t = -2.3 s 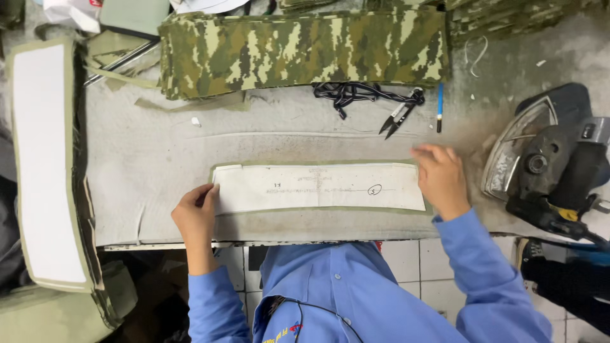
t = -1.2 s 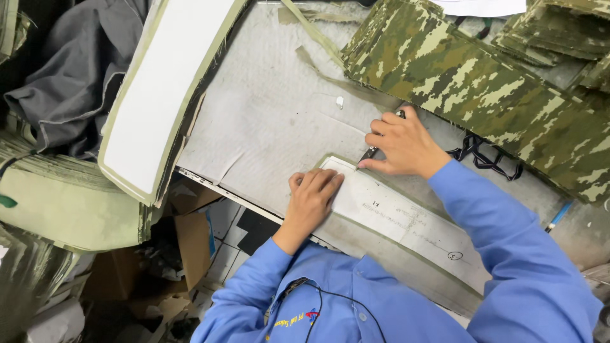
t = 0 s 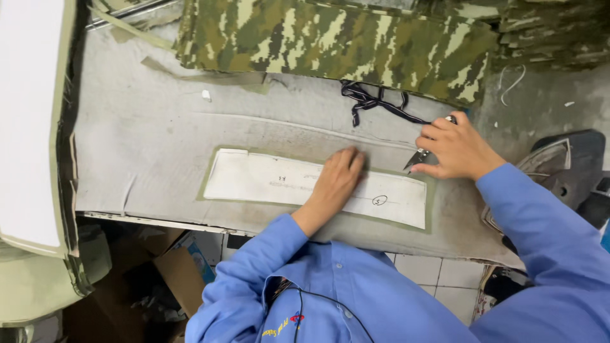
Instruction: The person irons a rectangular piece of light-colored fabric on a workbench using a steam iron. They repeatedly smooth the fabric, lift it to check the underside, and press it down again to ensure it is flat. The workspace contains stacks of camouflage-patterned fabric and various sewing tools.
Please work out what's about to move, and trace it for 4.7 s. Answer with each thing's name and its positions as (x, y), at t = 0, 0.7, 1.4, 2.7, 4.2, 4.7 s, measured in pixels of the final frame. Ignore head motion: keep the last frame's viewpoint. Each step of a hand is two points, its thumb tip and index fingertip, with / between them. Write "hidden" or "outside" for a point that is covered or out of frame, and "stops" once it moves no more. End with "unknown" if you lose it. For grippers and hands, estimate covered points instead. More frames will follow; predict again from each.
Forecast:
white paper collar template: (315, 185) (315, 185) (315, 185) (315, 185) (315, 185) (326, 189)
black thread snips: (420, 155) (415, 160) (428, 136) stops
steam iron: (553, 195) (553, 195) (524, 210) (343, 175) (504, 212) (549, 203)
camouflage collar piece with white interfacing: (315, 186) (315, 186) (321, 184) (329, 195) stops
left hand: (361, 175)/(361, 154) (396, 179)/(394, 181) (393, 184)/(396, 178) (258, 168)/(265, 163) (229, 175)/(221, 165) (219, 169)/(215, 169)
right hand: (411, 169)/(427, 147) (411, 170)/(419, 146) (565, 199)/(598, 182) (316, 184)/(308, 152) (527, 192)/(567, 175) (426, 190)/(438, 185)

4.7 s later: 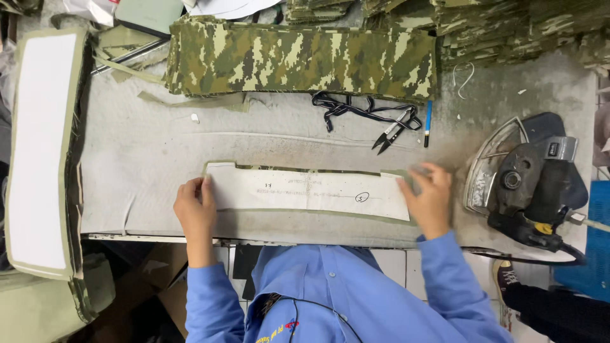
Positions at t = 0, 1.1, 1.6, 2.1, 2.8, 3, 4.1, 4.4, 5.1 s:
white paper collar template: (308, 190) (282, 117) (282, 117) (282, 117) (313, 130) (313, 128) (312, 133) (312, 141) (305, 185)
camouflage collar piece with white interfacing: (308, 192) (354, 131) (308, 59) (299, 58) stops
camouflage collar piece with white interfacing: (43, 152) (43, 152) (43, 152) (43, 152) (35, 141) (145, 155) (302, 186) stops
left hand: (206, 180)/(204, 182) (270, 173)/(277, 170) (242, 34)/(225, 32) (132, 37)/(115, 23) (48, 182)/(8, 187) (197, 214)/(189, 192) (219, 135)/(209, 127) (204, 135)/(199, 136) (208, 183)/(202, 180)
right hand: (398, 179)/(409, 173) (312, 164)/(329, 154) (399, 80)/(425, 56) (383, 96)/(413, 75) (365, 150)/(371, 143) (328, 169)/(345, 151) (392, 145)/(409, 127) (419, 152)/(421, 136) (402, 196)/(400, 191)

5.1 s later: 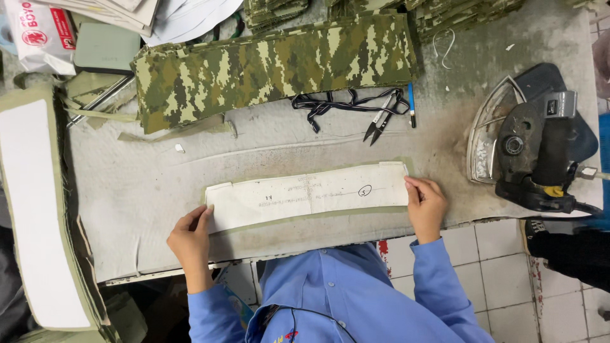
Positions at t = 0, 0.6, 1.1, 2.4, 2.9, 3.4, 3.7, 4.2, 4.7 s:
black thread snips: (380, 121) (380, 122) (250, 155) (355, 144) (380, 143) (381, 136) (387, 116) stops
steam iron: (524, 148) (524, 148) (524, 148) (524, 148) (524, 148) (524, 148) (524, 148) (480, 168) (407, 185)
left hand: (212, 210)/(205, 208) (208, 209)/(209, 207) (205, 209)/(206, 205) (230, 199)/(214, 186) (359, 161)/(361, 164) (366, 167)/(366, 167) (366, 172)/(370, 164) (367, 173)/(367, 169) (337, 176)/(341, 174)
right hand: (409, 183)/(406, 178) (385, 109)/(376, 111) (240, 167)/(250, 146) (347, 160)/(352, 137) (376, 159)/(378, 134) (377, 150)/(378, 123) (498, 114)/(519, 76) (482, 156)/(501, 143) (400, 185)/(409, 168)

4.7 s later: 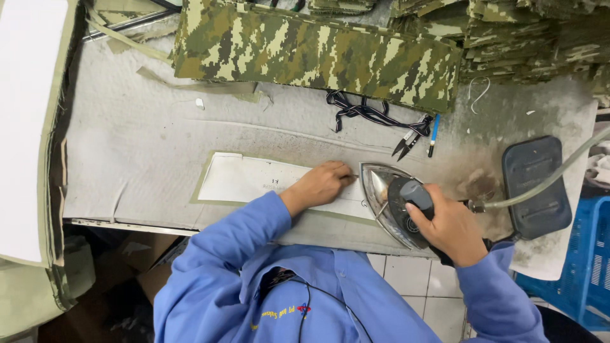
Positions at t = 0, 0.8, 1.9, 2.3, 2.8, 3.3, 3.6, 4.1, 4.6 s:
white paper collar template: (291, 181) (291, 181) (291, 181) (291, 181) (314, 191) (322, 140) (317, 130) stops
steam iron: (410, 210) (320, 178) (316, 192) (481, 208) (517, 206) stops
camouflage collar piece with white interfacing: (291, 183) (291, 183) (291, 183) (291, 183) (291, 183) (291, 183) (310, 188) (414, 151) (334, 56)
left hand: (349, 181)/(352, 181) (250, 169)/(257, 165) (242, 175)/(241, 158) (219, 171)/(209, 157) (211, 177)/(206, 174) (190, 161)/(170, 149) (215, 181)/(202, 171) (270, 162)/(274, 147) outside/(237, 1)
right hand: (411, 208)/(422, 194) (302, 183)/(316, 164) (294, 204)/(305, 183) (501, 188)/(522, 197) (411, 189)/(421, 179) (417, 137)/(433, 135) (303, 200)/(315, 168) (448, 149)/(458, 140) (437, 79)/(440, 68)

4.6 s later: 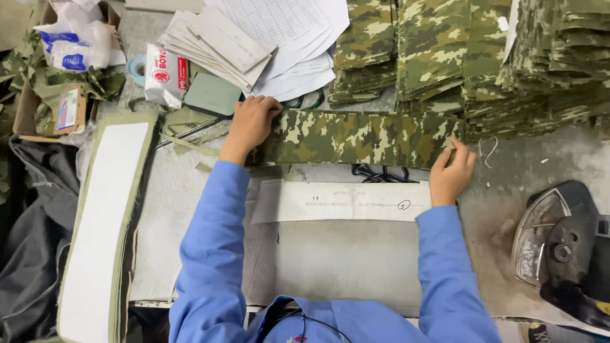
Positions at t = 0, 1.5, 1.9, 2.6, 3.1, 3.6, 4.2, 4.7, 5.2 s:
white paper collar template: (351, 201) (351, 201) (351, 201) (342, 238) (337, 259) (339, 258) (327, 258) stops
black thread snips: (435, 202) (435, 202) (435, 202) (435, 202) (435, 202) (435, 202) (346, 209) (271, 215) (269, 217)
camouflage collar piece with white interfacing: (357, 139) (345, 138) stops
camouflage collar piece with white interfacing: (103, 229) (339, 316) (346, 263) (332, 260) stops
left hand: (273, 108)/(277, 111) (300, 297)/(303, 283) (272, 243)/(269, 238) (242, 236)/(234, 234) (241, 255)/(237, 253) (243, 255)/(238, 253) (238, 256)/(240, 253) stops
right hand: (451, 149)/(451, 139) (412, 309)/(407, 301) (433, 244)/(441, 246) (447, 247)/(448, 238) (434, 267)/(431, 258) (438, 251)/(430, 245) (387, 197)/(379, 196) (267, 226)/(277, 205) (265, 232)/(272, 210)

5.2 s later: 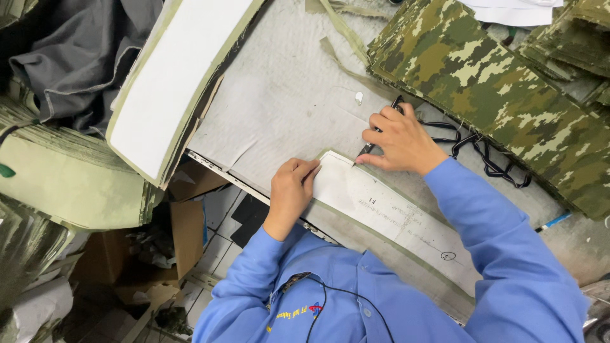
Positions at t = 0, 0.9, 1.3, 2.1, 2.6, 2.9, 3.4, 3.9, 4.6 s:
black thread snips: (369, 147) (490, 225) (486, 228) (531, 227) stops
steam iron: (595, 322) (595, 322) (595, 322) (514, 307) (475, 299) (457, 269) (424, 228) (412, 218) (397, 207)
left hand: (316, 168)/(318, 163) (440, 227)/(452, 214) (469, 231)/(466, 234) (465, 247)/(477, 244) (462, 247)/(473, 244) (438, 233)/(446, 231) (384, 198)/(397, 196) (369, 174)/(367, 171) (354, 173)/(352, 170)
right hand: (356, 160)/(374, 141) (481, 236)/(502, 221) (480, 239)/(498, 222) unknown

